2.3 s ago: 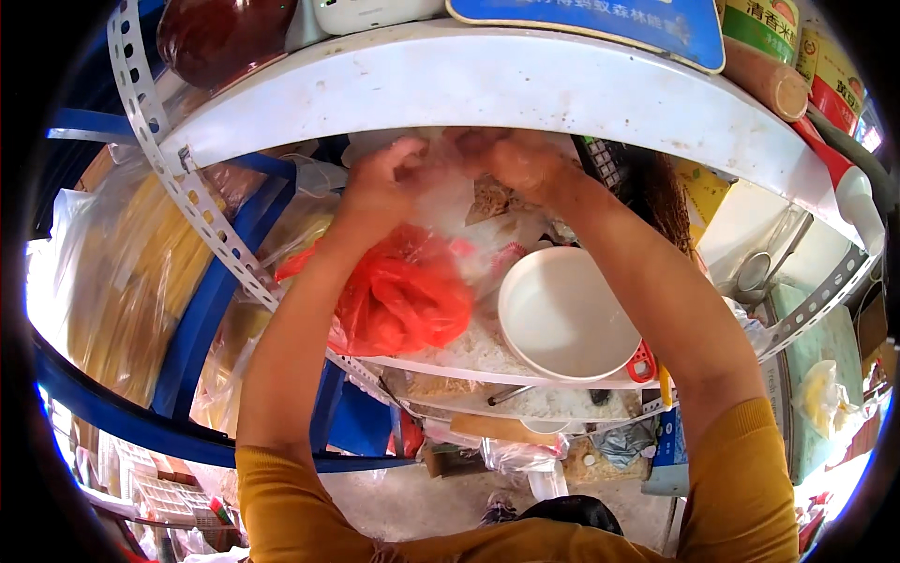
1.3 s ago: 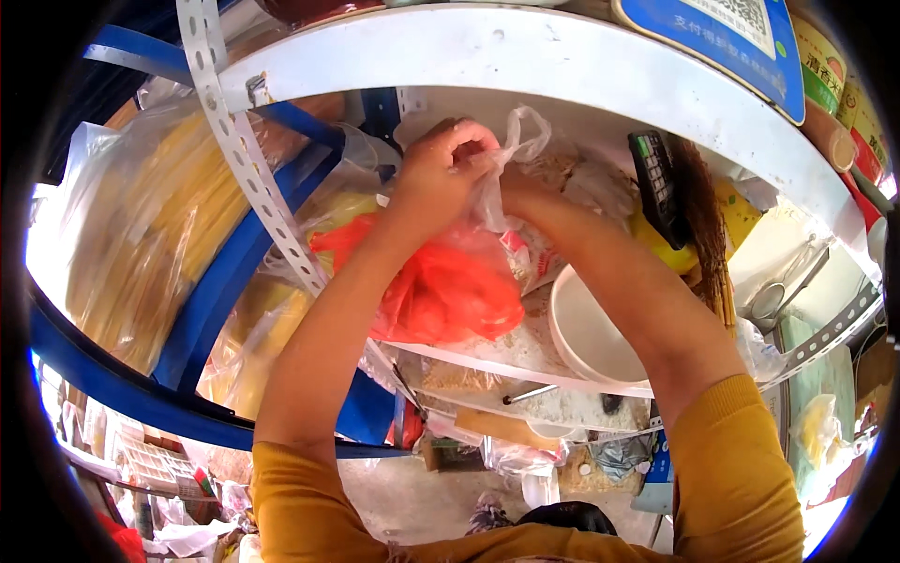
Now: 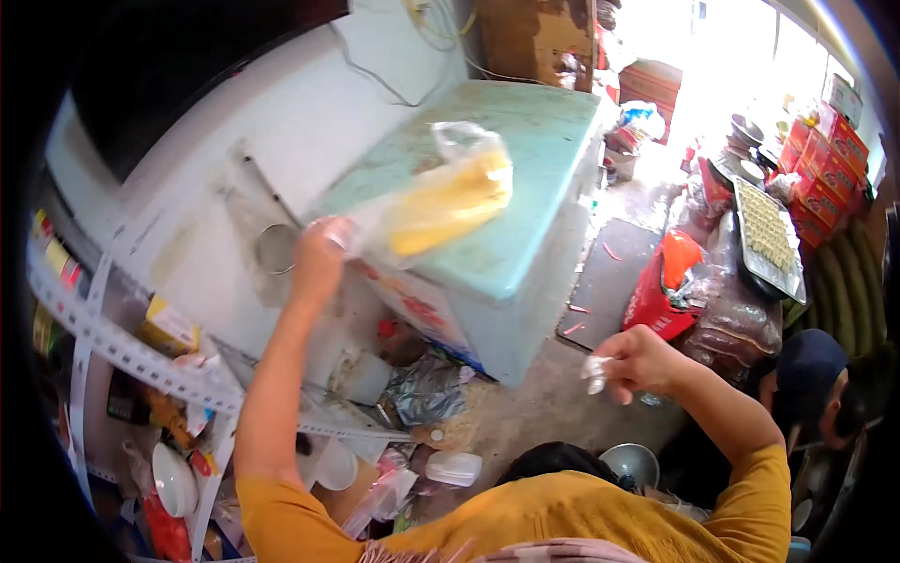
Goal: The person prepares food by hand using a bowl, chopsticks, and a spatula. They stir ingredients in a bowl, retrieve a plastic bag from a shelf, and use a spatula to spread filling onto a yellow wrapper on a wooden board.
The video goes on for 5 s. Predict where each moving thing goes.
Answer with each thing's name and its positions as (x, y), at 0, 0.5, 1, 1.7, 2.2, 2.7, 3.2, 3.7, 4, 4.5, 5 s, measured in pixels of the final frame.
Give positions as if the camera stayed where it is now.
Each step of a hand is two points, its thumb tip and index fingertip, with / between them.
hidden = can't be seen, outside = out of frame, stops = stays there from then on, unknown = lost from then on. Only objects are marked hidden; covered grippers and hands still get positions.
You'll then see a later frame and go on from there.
plastic bag of yellow wrappers: (443, 201) hidden hidden (711, 249) (703, 250) stops
small white lump: (595, 373) (722, 315) (747, 269) (756, 215) (764, 177) hidden hidden hidden hidden hidden hidden
white bowl: hidden (757, 168) (757, 168) (757, 168) (757, 168) (757, 168) (757, 168) (756, 180) (768, 191) (768, 192) (768, 179)
pair of wooden chopsticks: hidden hidden (726, 156) (726, 156) (726, 156) (726, 156) (726, 156) (729, 165) (741, 162) (752, 164) (747, 157)
right hand: (596, 372)/(589, 378) (724, 308)/(718, 311) (751, 267)/(747, 269) (757, 213)/(754, 215) (766, 177)/(766, 177) (753, 189)/(755, 189) (757, 185)/(757, 186) (765, 192)/(767, 197) (774, 201)/(774, 206) (773, 198)/(774, 203) (769, 181)/(772, 181)

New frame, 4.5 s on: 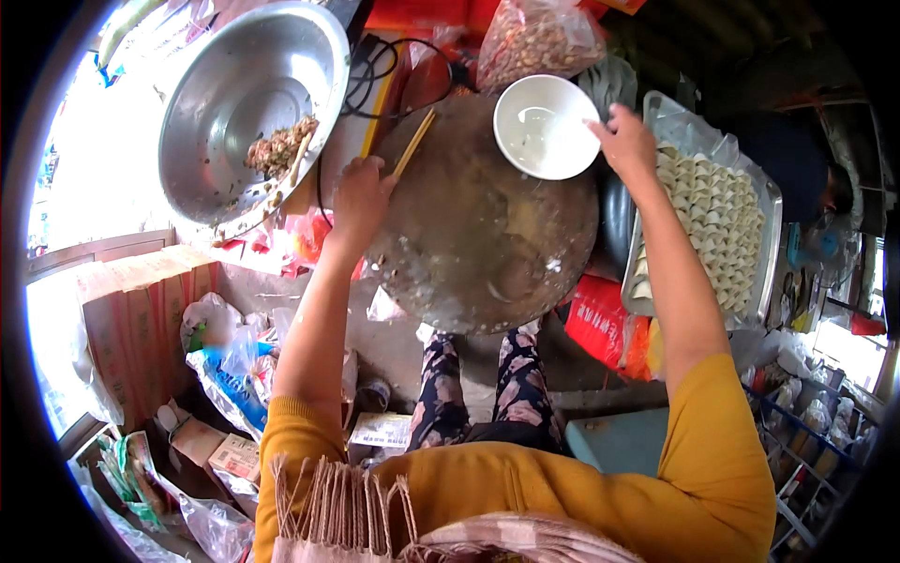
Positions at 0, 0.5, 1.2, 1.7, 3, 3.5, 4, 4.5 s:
plastic bag of yellow wrappers: (658, 348) (658, 348) (658, 348) (668, 340) (654, 327) (663, 331) (687, 349) (676, 347)
pair of wooden chopsticks: (409, 149) (397, 178) stops
left hand: (394, 181)/(382, 170) (372, 305)/(370, 297) (628, 390)/(647, 384) (650, 347)/(654, 327) (662, 324)/(659, 315) (672, 330)/(672, 321) (690, 334)/(686, 327) (674, 339)/(668, 329)
right hand: (586, 127)/(600, 130) (539, 119)/(532, 102) (716, 392)/(720, 388) (659, 392)/(656, 388) (635, 326)/(637, 322) (657, 336)/(657, 332) (697, 360)/(695, 356) (672, 373)/(681, 367)

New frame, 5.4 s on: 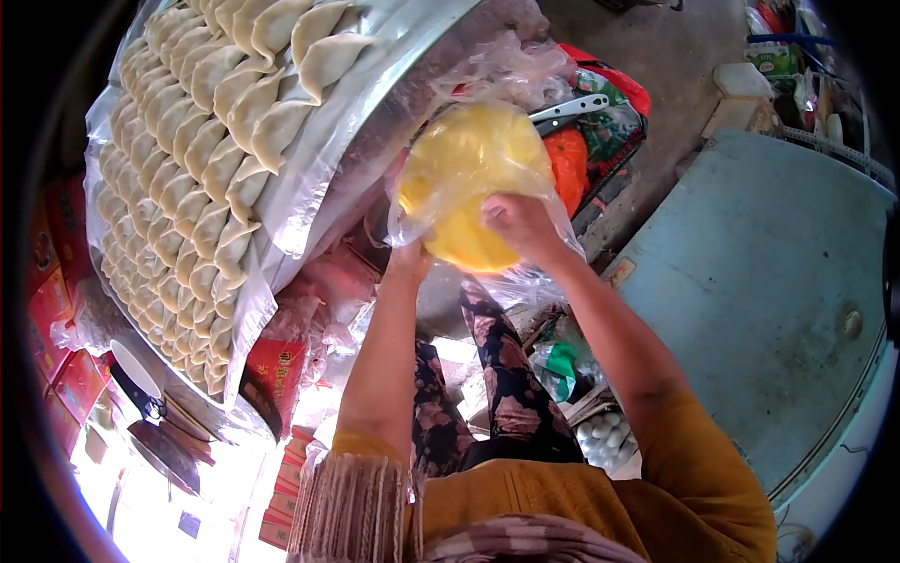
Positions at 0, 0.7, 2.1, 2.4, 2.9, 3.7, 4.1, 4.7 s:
round yellow wrapper: hidden hidden hidden (504, 221) (524, 246) (238, 555) (171, 499) (203, 418)
left hand: (434, 215)/(430, 192) (418, 227)/(424, 200) (452, 230)/(443, 208) (437, 226)/(423, 212) (479, 220)/(478, 171) (249, 521)/(242, 521) (183, 492)/(176, 489) (216, 418)/(206, 410)
right hand: (487, 216)/(487, 206) (451, 248)/(456, 237) (482, 212)/(483, 211) (527, 186)/(521, 181) (582, 253)/(577, 242) (236, 536)/(244, 525) (155, 478)/(158, 467) (196, 373)/(192, 365)

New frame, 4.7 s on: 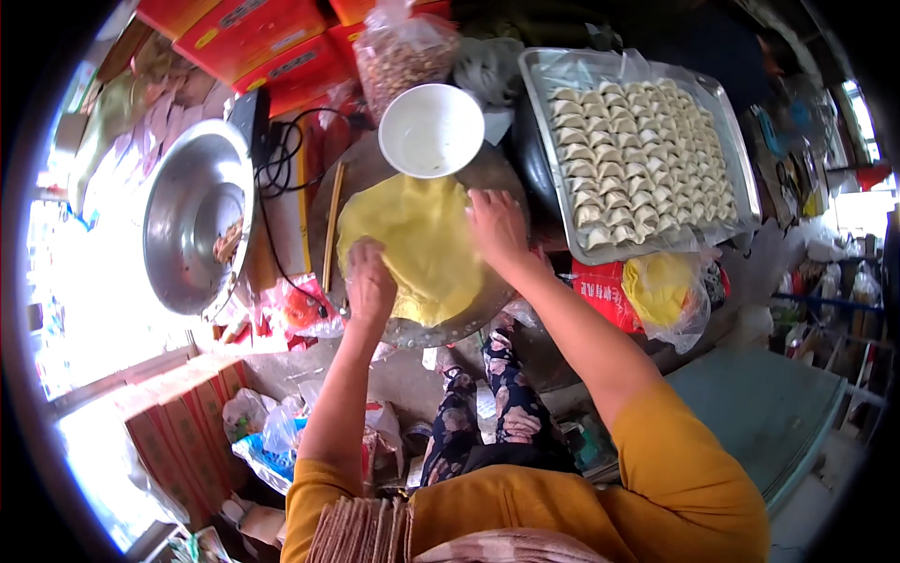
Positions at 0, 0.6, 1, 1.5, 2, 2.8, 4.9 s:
metal spatula: hidden hidden hidden hidden (703, 273) (747, 296) (171, 226)
left hand: (379, 263)/(381, 245) (392, 242)/(382, 209) (406, 241)/(400, 209) (491, 314)/(500, 287) (643, 317)/(658, 299) (622, 333)/(631, 309) (169, 302)/(182, 280)
right hand: (468, 213)/(470, 204) (448, 219)/(451, 203) (462, 300)/(458, 282) (683, 363)/(682, 357) (692, 283)/(691, 278) (775, 344)/(777, 338) (237, 171)/(230, 165)

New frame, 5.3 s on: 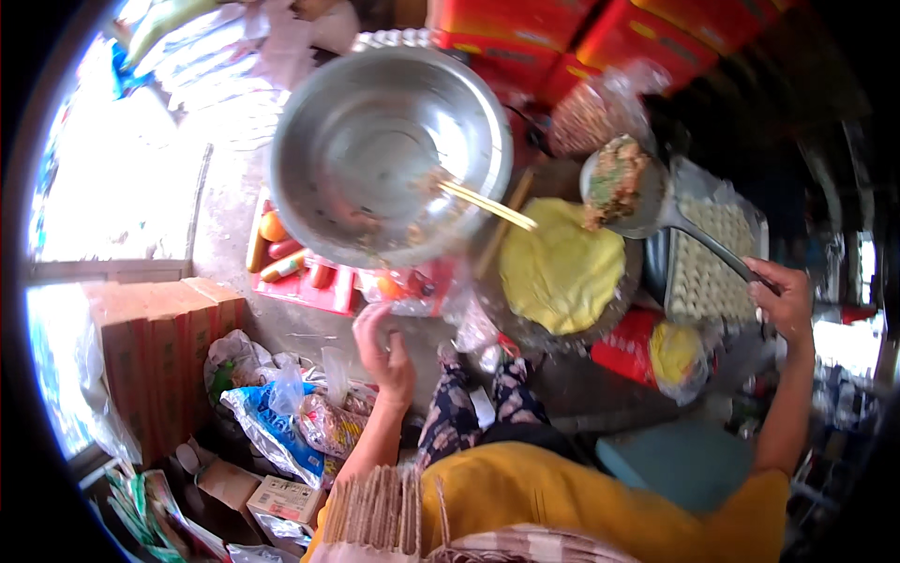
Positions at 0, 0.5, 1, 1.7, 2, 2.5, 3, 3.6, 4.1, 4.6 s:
white bowl: (613, 187) (613, 187) (613, 187) (613, 187) (613, 187) (613, 187) (623, 176) (637, 177) stops
metal spatula: (664, 214) (610, 262) (586, 270) (572, 270) (605, 269) (591, 283) (593, 283) (593, 286) (603, 285) (581, 268)
scoop of minced meat filling: (615, 180) (535, 264) (535, 264) (538, 261) (552, 268) (552, 268) (552, 268) (552, 268) (552, 268) (540, 260)
left hand: (392, 330)/(386, 308) (514, 304)/(525, 286) (510, 301)/(520, 275) (505, 301)/(517, 276) (505, 301)/(517, 276) (573, 197)/(560, 194) (586, 175)/(581, 181) (607, 175)/(599, 183) (607, 169)/(595, 175) (505, 305)/(515, 289)
right hand: (746, 288)/(740, 259) (668, 321)/(665, 301) (623, 333)/(621, 312) (597, 338)/(601, 315) (609, 337)/(616, 317) (612, 348)/(616, 329) (613, 343)/(619, 325) (614, 349)/(620, 331) (625, 351)/(631, 333) (613, 336)/(619, 316)

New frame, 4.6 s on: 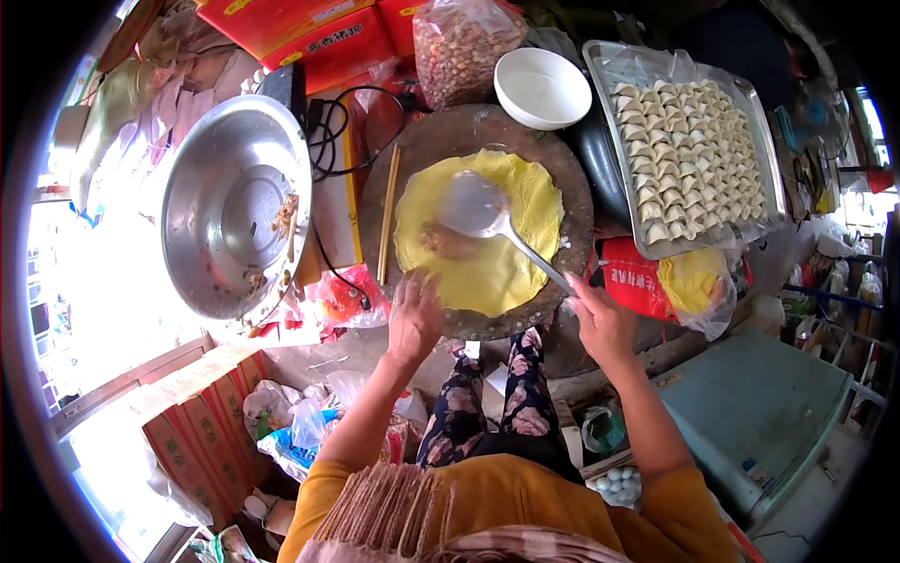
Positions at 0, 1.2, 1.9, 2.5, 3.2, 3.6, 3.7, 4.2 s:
metal spatula: (505, 229) (559, 200) (517, 234) (587, 219) (576, 244) (607, 231) (597, 238) (568, 294)
scoop of minced meat filling: (449, 238) (466, 214) (450, 214) (475, 215) stops
left hand: (432, 299)/(435, 279) (419, 216)/(427, 192) (415, 261)/(417, 245) (464, 300)/(473, 277) (531, 320)/(537, 293) (550, 286)/(549, 274) (554, 295)/(557, 276) (497, 336)/(500, 310)
right hand: (574, 302)/(572, 276) (599, 279)/(599, 251) (614, 254)/(595, 240) (661, 270)/(649, 248) (646, 313)/(640, 288) (669, 316)/(666, 287) (661, 317)/(658, 288) (626, 352)/(619, 330)

